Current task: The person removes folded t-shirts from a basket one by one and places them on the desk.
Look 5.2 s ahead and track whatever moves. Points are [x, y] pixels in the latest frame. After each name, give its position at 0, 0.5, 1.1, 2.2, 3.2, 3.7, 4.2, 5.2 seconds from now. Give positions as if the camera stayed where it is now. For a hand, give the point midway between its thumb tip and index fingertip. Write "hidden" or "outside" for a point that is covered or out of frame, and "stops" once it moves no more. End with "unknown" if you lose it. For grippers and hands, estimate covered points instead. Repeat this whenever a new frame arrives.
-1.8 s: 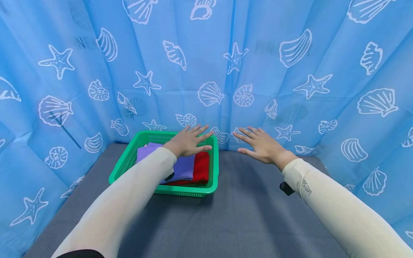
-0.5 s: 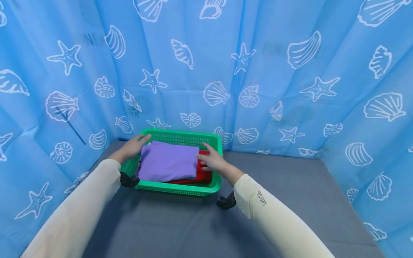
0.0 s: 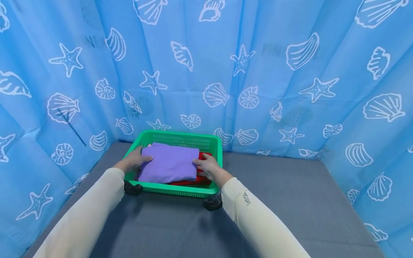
folded purple t-shirt: [170, 163] [171, 163] [171, 162] [170, 157] [181, 153] [193, 154] [208, 155] [232, 157]
left hand: [151, 152] [154, 154] [154, 151] [153, 143] [167, 140] [180, 142] [194, 146] [216, 149]
right hand: [202, 157] [196, 160] [197, 158] [200, 151] [210, 145] [223, 147] [237, 148] [259, 152]

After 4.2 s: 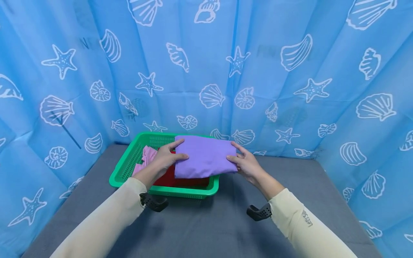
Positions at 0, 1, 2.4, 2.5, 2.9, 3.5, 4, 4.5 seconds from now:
folded purple t-shirt: [205, 156] [229, 158] [258, 162] [259, 163] [261, 169] [261, 173] stops
left hand: [191, 147] [213, 150] [243, 154] [244, 155] [247, 161] [245, 166] [244, 169] [246, 171]
right hand: [233, 149] [256, 152] [285, 159] [287, 160] [288, 166] [286, 171] [287, 174] [288, 174]

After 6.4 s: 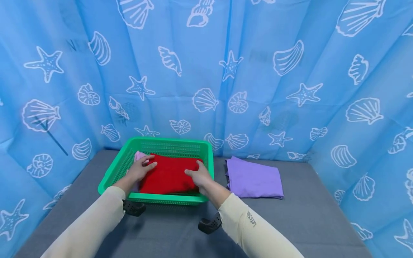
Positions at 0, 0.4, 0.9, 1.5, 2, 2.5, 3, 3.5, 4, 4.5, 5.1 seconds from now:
folded red t-shirt: [170, 175] [171, 174] [171, 174] [170, 175] [169, 174] [168, 174] [166, 171] [167, 169] [168, 171] [177, 174] [197, 178]
right hand: [195, 166] [196, 171] [195, 173] [192, 171] [192, 171] [192, 171] [192, 166] [193, 163] [194, 166] [205, 167] [228, 172]

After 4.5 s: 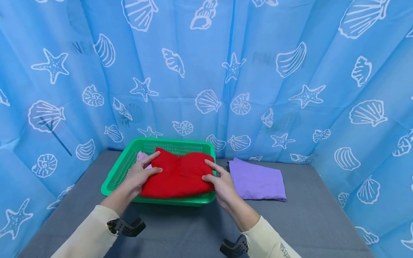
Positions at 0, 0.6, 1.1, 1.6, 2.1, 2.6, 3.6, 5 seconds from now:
folded red t-shirt: [179, 175] [200, 179] [219, 184] [240, 193] [259, 201] [278, 210] [304, 221] [324, 225]
right hand: [208, 168] [230, 173] [249, 179] [270, 188] [289, 194] [307, 203] [333, 214] unknown

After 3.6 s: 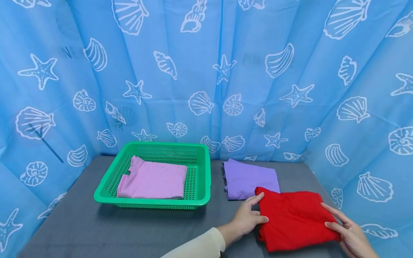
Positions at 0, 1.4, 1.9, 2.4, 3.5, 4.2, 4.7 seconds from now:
folded red t-shirt: [297, 219] [317, 222] stops
left hand: [271, 205] [290, 211] [288, 212] [281, 208] [185, 153] [141, 153] [143, 162]

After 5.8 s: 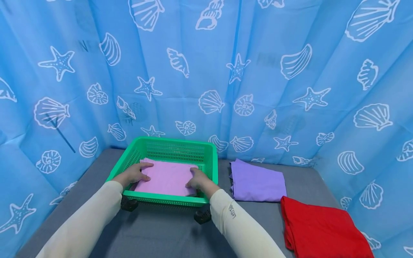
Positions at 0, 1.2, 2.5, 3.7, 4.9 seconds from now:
folded pink t-shirt: [167, 178] [165, 176] [164, 167] [167, 170] [205, 194]
left hand: [155, 172] [154, 169] [151, 156] [150, 158] [186, 180]
right hand: [192, 177] [192, 173] [192, 163] [202, 164] [242, 191]

